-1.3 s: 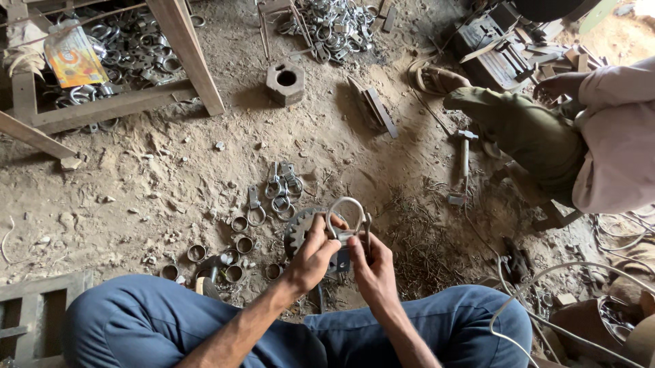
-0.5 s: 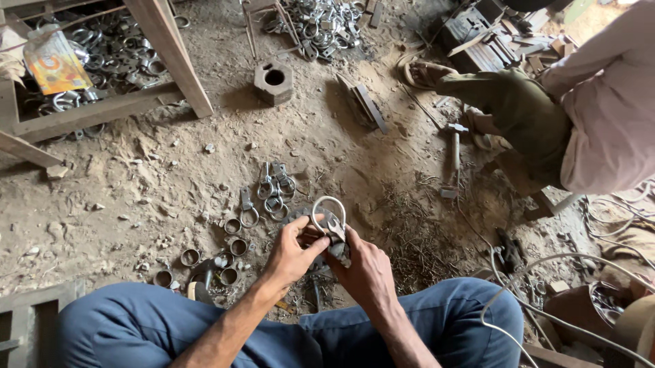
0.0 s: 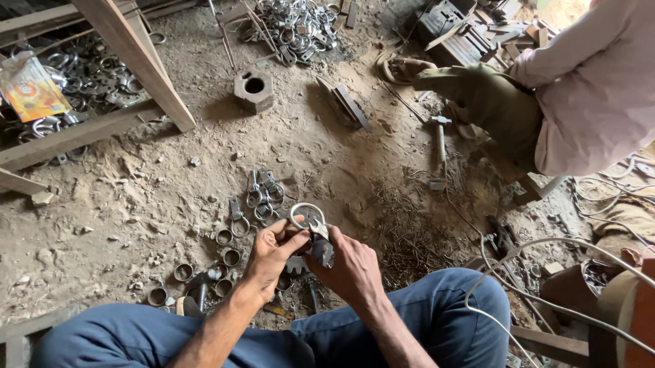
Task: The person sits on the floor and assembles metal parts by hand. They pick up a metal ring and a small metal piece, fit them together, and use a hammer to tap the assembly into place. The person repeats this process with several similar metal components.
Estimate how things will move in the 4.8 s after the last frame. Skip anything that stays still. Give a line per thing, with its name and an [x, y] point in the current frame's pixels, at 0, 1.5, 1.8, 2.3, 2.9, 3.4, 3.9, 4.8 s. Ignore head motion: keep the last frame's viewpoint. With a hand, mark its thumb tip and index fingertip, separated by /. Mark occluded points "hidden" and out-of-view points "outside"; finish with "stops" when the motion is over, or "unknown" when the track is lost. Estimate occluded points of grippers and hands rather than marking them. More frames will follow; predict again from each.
steel ring clamp: [307, 219] [296, 210] [299, 212] [298, 212] [302, 212] [305, 219] [305, 215] [294, 201]
steel wrench: [320, 231] [316, 240] [316, 241] [318, 242] [321, 246] [325, 247] [316, 253] [325, 238]
metal bracket with rolled end: [322, 251] [298, 234] [297, 219] [300, 221] [302, 223] [306, 229] [302, 237] [301, 226]
left hand: [308, 236]/[308, 220] [295, 235]/[296, 220] [297, 237]/[293, 218] [294, 238]/[291, 222] [296, 239]/[294, 221] [294, 235]/[304, 230] [295, 242]/[302, 225] [291, 214]/[291, 215]
right hand: [309, 256]/[325, 231] [308, 253]/[316, 219] [310, 253]/[317, 221] [311, 253]/[319, 218] [313, 256]/[319, 221] [314, 255]/[320, 221] [317, 265]/[314, 227] [317, 247]/[322, 212]

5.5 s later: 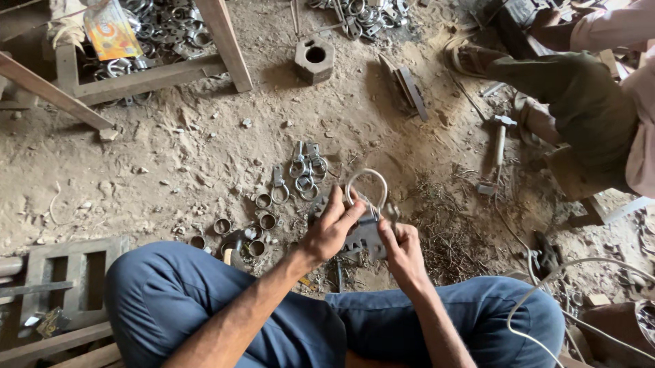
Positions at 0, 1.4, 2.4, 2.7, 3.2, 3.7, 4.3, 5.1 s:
steel ring clamp: [366, 190] [388, 197] [357, 213] [358, 210] [361, 209] [375, 203] [371, 206] [357, 210]
steel wrench: [393, 217] [393, 212] [372, 241] [369, 243] [363, 243] stops
metal bracket with rolled end: [366, 235] [368, 235] [370, 248] [368, 250] hidden hidden hidden [362, 247]
steel bolt: [370, 214] [381, 215] [327, 217] [334, 215] [327, 205] hidden hidden hidden
left hand: [356, 201]/[356, 199] [358, 209]/[364, 196] [324, 186]/[323, 206] [325, 183]/[316, 206] [329, 184]/[320, 203] [343, 191]/[321, 205] [346, 190]/[327, 208] [343, 202]/[333, 200]
right hand: [379, 222]/[388, 247] [391, 214]/[384, 232] [375, 216]/[377, 243] [372, 217]/[376, 243] [369, 218]/[373, 244] stops

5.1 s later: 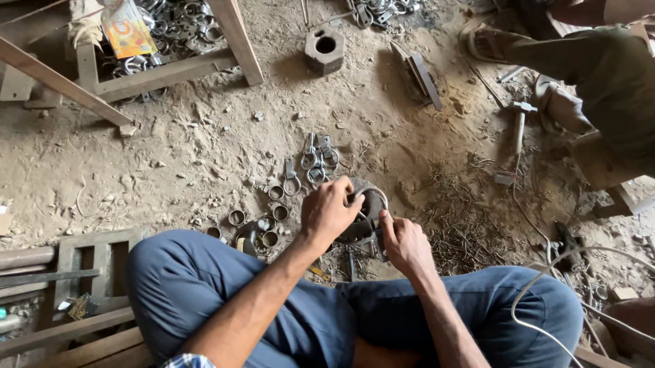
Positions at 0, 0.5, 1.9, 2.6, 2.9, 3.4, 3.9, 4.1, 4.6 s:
steel ring clamp: [372, 203] [355, 200] [336, 194] stops
steel wrench: [381, 235] [379, 236] [413, 216] [430, 197] [425, 198] [407, 195] [395, 194] [409, 188] [416, 189]
metal bracket with rolled end: [379, 242] [382, 249] [391, 240] [410, 212] [407, 209] [372, 187] [371, 190] [370, 191] [379, 199]
left hand: [359, 197]/[349, 195] [344, 192]/[340, 185] [380, 215]/[402, 229] [379, 207]/[392, 211] [398, 221]/[388, 221] [366, 197]/[356, 201] [363, 201]/[354, 202] [363, 202]/[354, 203] [372, 195]/[368, 207]
right hand: [382, 210]/[386, 236] [375, 218]/[388, 247] [418, 218]/[387, 241] [434, 203]/[405, 218] [431, 203]/[407, 216] [408, 212]/[403, 191] [403, 206]/[400, 207] [409, 208]/[404, 208] [394, 204]/[400, 190]

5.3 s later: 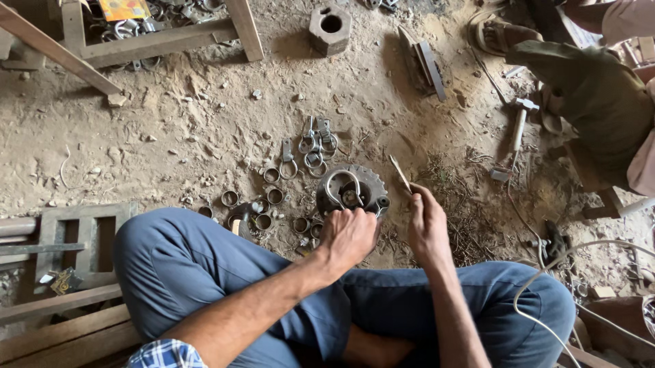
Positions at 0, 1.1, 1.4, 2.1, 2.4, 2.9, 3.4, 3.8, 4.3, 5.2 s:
steel ring clamp: [343, 188] [343, 188] [343, 188] [343, 188] [343, 188] [343, 188] [343, 188] [343, 188] [343, 188] [352, 172]
steel wrench: [402, 177] [388, 200] [395, 198] [403, 204] [400, 197] [385, 223] hidden hidden hidden hidden
metal bracket with rolled end: [381, 204] [372, 204] [373, 200] [372, 203] [371, 202] [370, 187] [372, 190] [375, 197] [374, 197] [379, 187]
left hand: [369, 218]/[360, 233] [360, 216]/[356, 228] [361, 215]/[355, 227] [362, 216]/[352, 230] [369, 216]/[353, 231] [368, 201]/[358, 207] [370, 203]/[355, 209] [373, 208]/[358, 214] [371, 209]/[353, 218] [330, 144]/[350, 146]
right hand: [413, 193]/[407, 183] [417, 205]/[409, 212] [421, 205]/[413, 213] [428, 214]/[423, 216] [421, 212]/[416, 215] [398, 253]/[394, 252] outside outside/[304, 355] [337, 357]/[325, 339] [400, 181]/[409, 160]

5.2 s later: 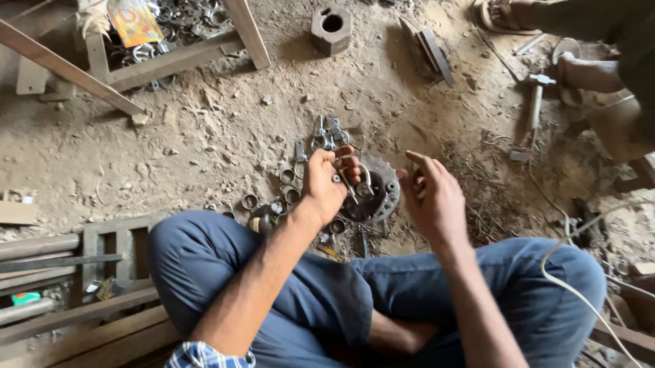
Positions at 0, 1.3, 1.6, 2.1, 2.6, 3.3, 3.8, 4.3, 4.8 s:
steel ring clamp: [354, 176] [340, 163] [340, 140] [332, 159] [370, 169] [379, 179] [377, 177] [379, 181] [383, 182]
steel bolt: [350, 191] hidden hidden [359, 185] [410, 182] [402, 169] [395, 162] [394, 163] [399, 168]
small hex nut: [336, 178] hidden hidden [349, 185] hidden hidden hidden hidden hidden
left hand: [332, 151]/[352, 151] [340, 164]/[327, 160] [329, 143]/[338, 163] [342, 149]/[352, 171] [358, 165]/[360, 187] [371, 170]/[370, 190] [367, 169]/[362, 192] [372, 172]/[367, 194] [378, 177]/[369, 196]
right hand: [402, 180]/[409, 158] [357, 193]/[354, 178] [388, 173]/[387, 160] [362, 197]/[364, 181] [407, 180]/[410, 173] [406, 175]/[407, 171] [404, 178]/[404, 161] [404, 181]/[406, 170] [406, 179]/[412, 161]

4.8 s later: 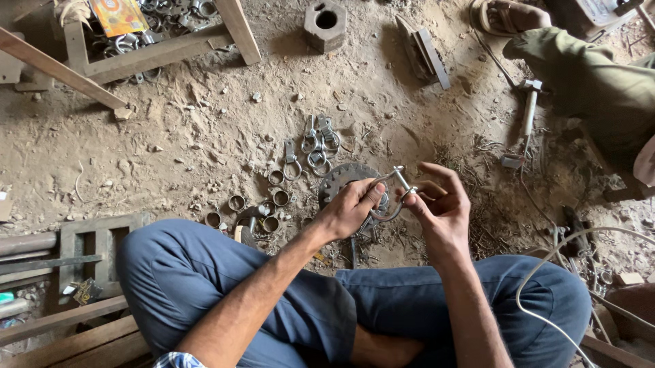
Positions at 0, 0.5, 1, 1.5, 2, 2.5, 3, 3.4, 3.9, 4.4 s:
steel bolt: [402, 181] [401, 173] [412, 177] [404, 185] [394, 189] [393, 188] [392, 189] [391, 188] [389, 187] [397, 183]
small hex nut: hidden hidden [343, 168] [387, 181] [384, 184] [383, 184] [381, 185] [382, 185] [377, 184] [381, 179]
left hand: [380, 188]/[369, 207] [341, 176]/[342, 177] [355, 167]/[353, 164] [378, 186]/[383, 174] [380, 186]/[381, 180] [381, 187]/[382, 180] [378, 188]/[378, 184] [380, 190]/[381, 181] [374, 182]/[377, 180] [372, 187]/[373, 180]
right hand: [410, 195]/[418, 175] [412, 193]/[409, 183] [431, 183]/[425, 178] [421, 185]/[413, 186] [411, 189]/[404, 189] [410, 190]/[404, 190] [409, 189]/[402, 191] [410, 190]/[401, 189] [403, 190]/[398, 193] [417, 185]/[405, 187]

